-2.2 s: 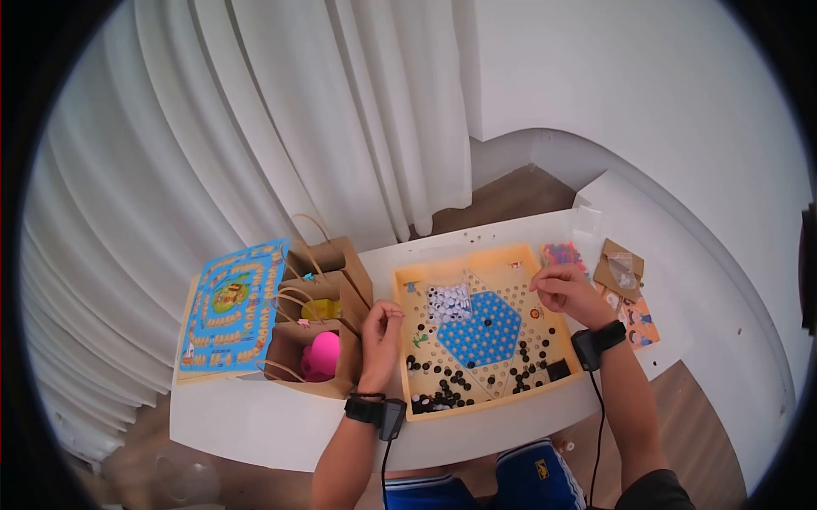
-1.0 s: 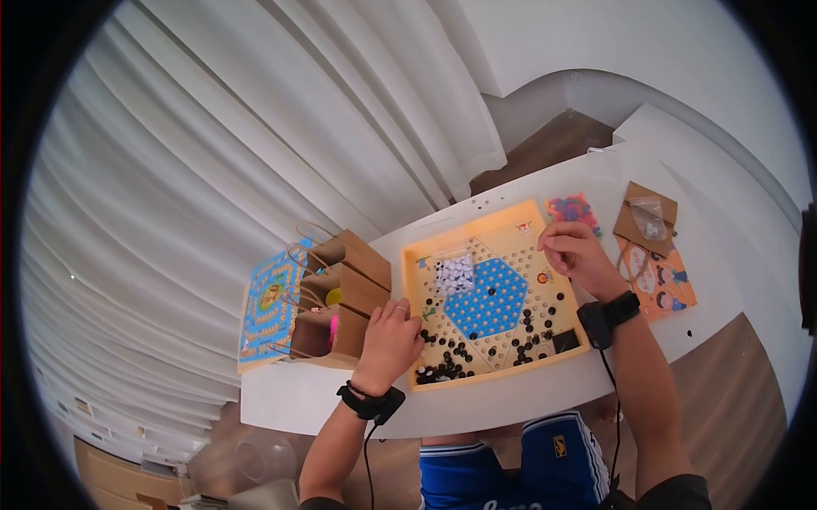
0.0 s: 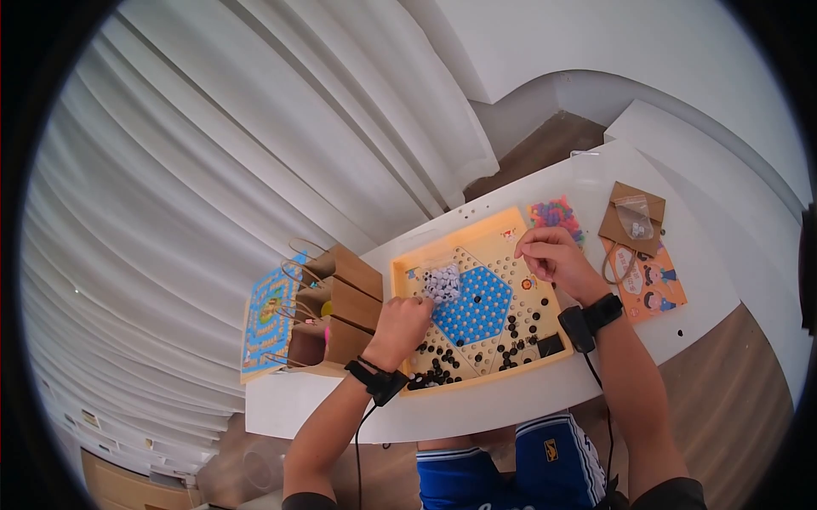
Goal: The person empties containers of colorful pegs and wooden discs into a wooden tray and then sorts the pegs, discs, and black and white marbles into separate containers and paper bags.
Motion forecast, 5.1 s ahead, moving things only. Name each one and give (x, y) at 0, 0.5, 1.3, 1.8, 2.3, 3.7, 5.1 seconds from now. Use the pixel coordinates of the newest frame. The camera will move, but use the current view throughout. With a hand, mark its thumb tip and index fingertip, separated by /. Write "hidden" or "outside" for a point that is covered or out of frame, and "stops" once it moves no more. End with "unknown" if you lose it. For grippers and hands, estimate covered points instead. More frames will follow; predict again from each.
left hand: (426, 317)/(424, 313) (420, 319)/(418, 318) (404, 288)/(405, 285) (394, 293)/(401, 301) stops
right hand: (525, 245)/(520, 258) (525, 246)/(518, 257) (524, 247)/(518, 258) (464, 319)/(458, 317) (412, 379)/(409, 375) (403, 362)/(407, 359) (412, 362)/(410, 360)

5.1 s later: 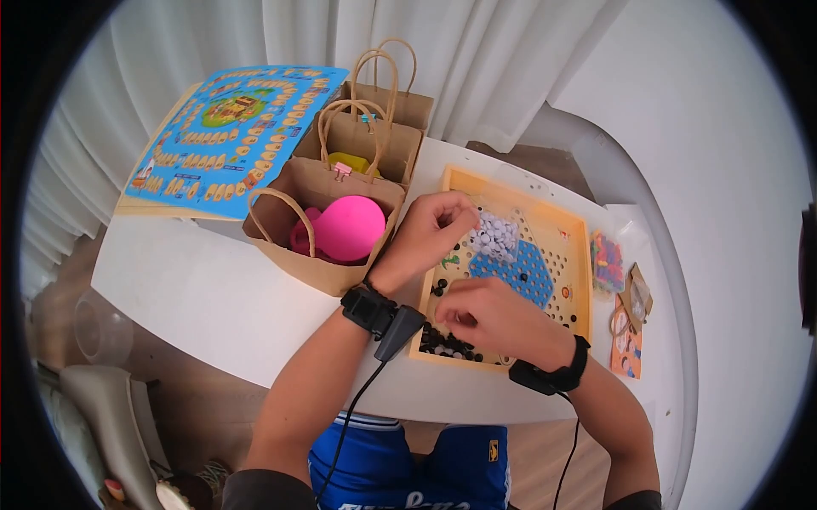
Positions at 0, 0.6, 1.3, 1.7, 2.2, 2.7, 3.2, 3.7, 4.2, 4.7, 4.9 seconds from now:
white game piece: hidden hidden (461, 319) (498, 242) hidden hidden hidden hidden hidden hidden hidden
right hand: (455, 318)/(449, 314) (451, 348)/(446, 343) (473, 324)/(471, 318) (506, 248)/(500, 238) (472, 358)/(454, 352) (488, 317)/(480, 308) (455, 351)/(455, 347) (523, 253)/(517, 238) (488, 353)/(474, 355) (501, 346)/(472, 356) (478, 349)/(448, 354)

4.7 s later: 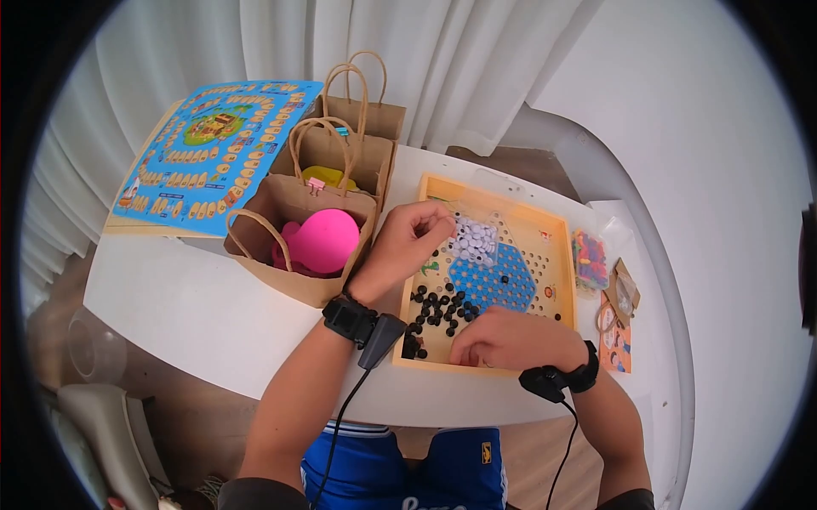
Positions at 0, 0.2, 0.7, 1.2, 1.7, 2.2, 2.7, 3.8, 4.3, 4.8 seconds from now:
right hand: (483, 349)/(455, 360) (460, 352)/(431, 359) (537, 305)/(514, 303) (430, 359)/(414, 357) (443, 335)/(443, 325) (448, 319)/(449, 314) (453, 338)/(451, 337) (490, 264)/(487, 259) (582, 253)/(577, 252) (597, 275)/(592, 278)

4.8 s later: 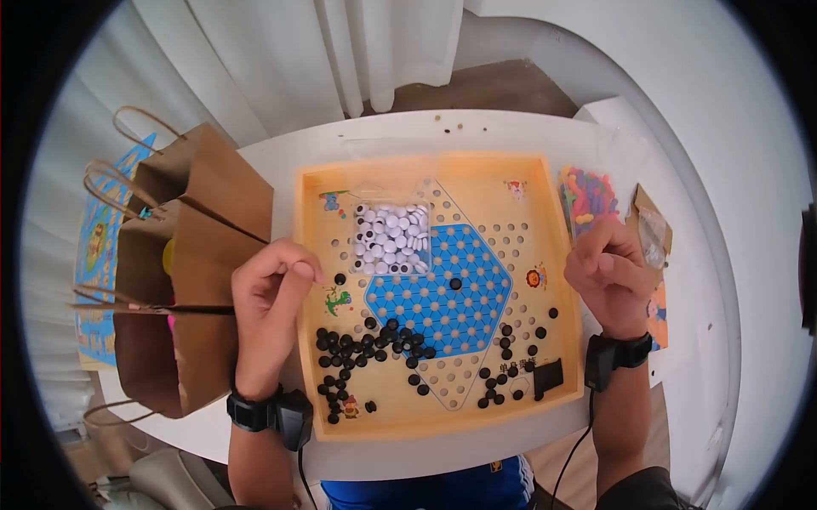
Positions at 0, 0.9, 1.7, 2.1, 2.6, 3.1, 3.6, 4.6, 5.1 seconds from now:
clear plastic box of white pieces: (392, 238) (392, 238) (392, 238) (392, 238) (392, 238) (392, 238) (392, 238) (410, 261) (599, 358)
left hand: (308, 261)/(312, 280) (309, 262)/(314, 282) (311, 262)/(317, 284) (307, 262)/(313, 282) (307, 263)/(309, 283) (311, 263)/(316, 281) (332, 178)/(336, 119) (396, 308)/(375, 274) (556, 419)/(541, 380)
right hand: (601, 263)/(594, 267) (601, 268)/(595, 275) (602, 266)/(592, 276) (602, 269)/(594, 273) (604, 276)/(589, 277) (601, 273)/(591, 278) (603, 274)/(594, 284) (609, 282)/(594, 291) (599, 358)/(599, 285)

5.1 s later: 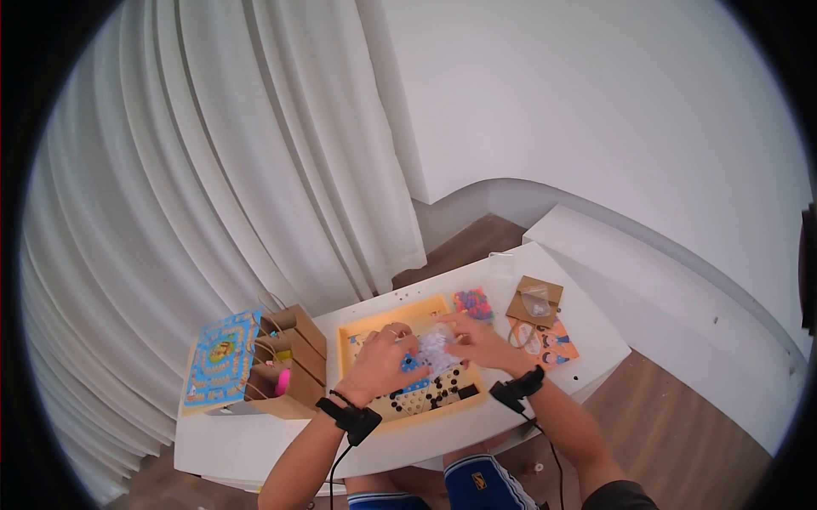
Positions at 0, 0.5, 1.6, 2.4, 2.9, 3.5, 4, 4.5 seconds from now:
clear plastic box of white pieces: (437, 348) (493, 355) (455, 362) hidden hidden hidden (481, 359) (469, 354)
clear plastic box with barcode label: (502, 265) (502, 265) (483, 238) (356, 348) (379, 341) stops
left hand: (425, 374)/(409, 356) (352, 358)/(353, 366) (349, 364)/(350, 371) (352, 365)/(350, 345) (345, 361)/(344, 346) (348, 363)/(350, 356) stops
right hand: (444, 351)/(440, 328) (508, 344)/(514, 338) (487, 225)/(488, 223) (362, 356)/(366, 349) (395, 336)/(398, 328) (429, 319)/(433, 321) (482, 375)/(483, 360) (458, 346)/(463, 346)

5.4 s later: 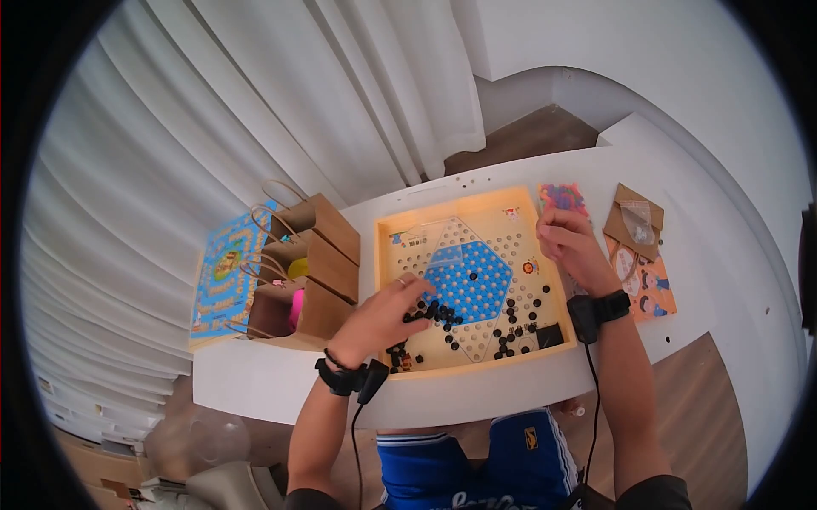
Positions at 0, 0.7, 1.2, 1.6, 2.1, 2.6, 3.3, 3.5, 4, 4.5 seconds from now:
black game piece: hidden (431, 286) (459, 249) (459, 249) (459, 249) hidden hidden hidden hidden hidden
black game piece: hidden hidden hidden (441, 308) (459, 232) stops
black game piece: hidden hidden hidden hidden hidden (460, 318) (459, 253) stops
left hand: (428, 318)/(433, 292) (427, 292)/(431, 285) (442, 289)/(445, 273) (439, 316)/(448, 306) (441, 301)/(447, 296) (452, 312)/(455, 297) (446, 288)/(448, 282) (451, 255)/(447, 248) (457, 322)/(460, 312) (451, 318)/(454, 313)

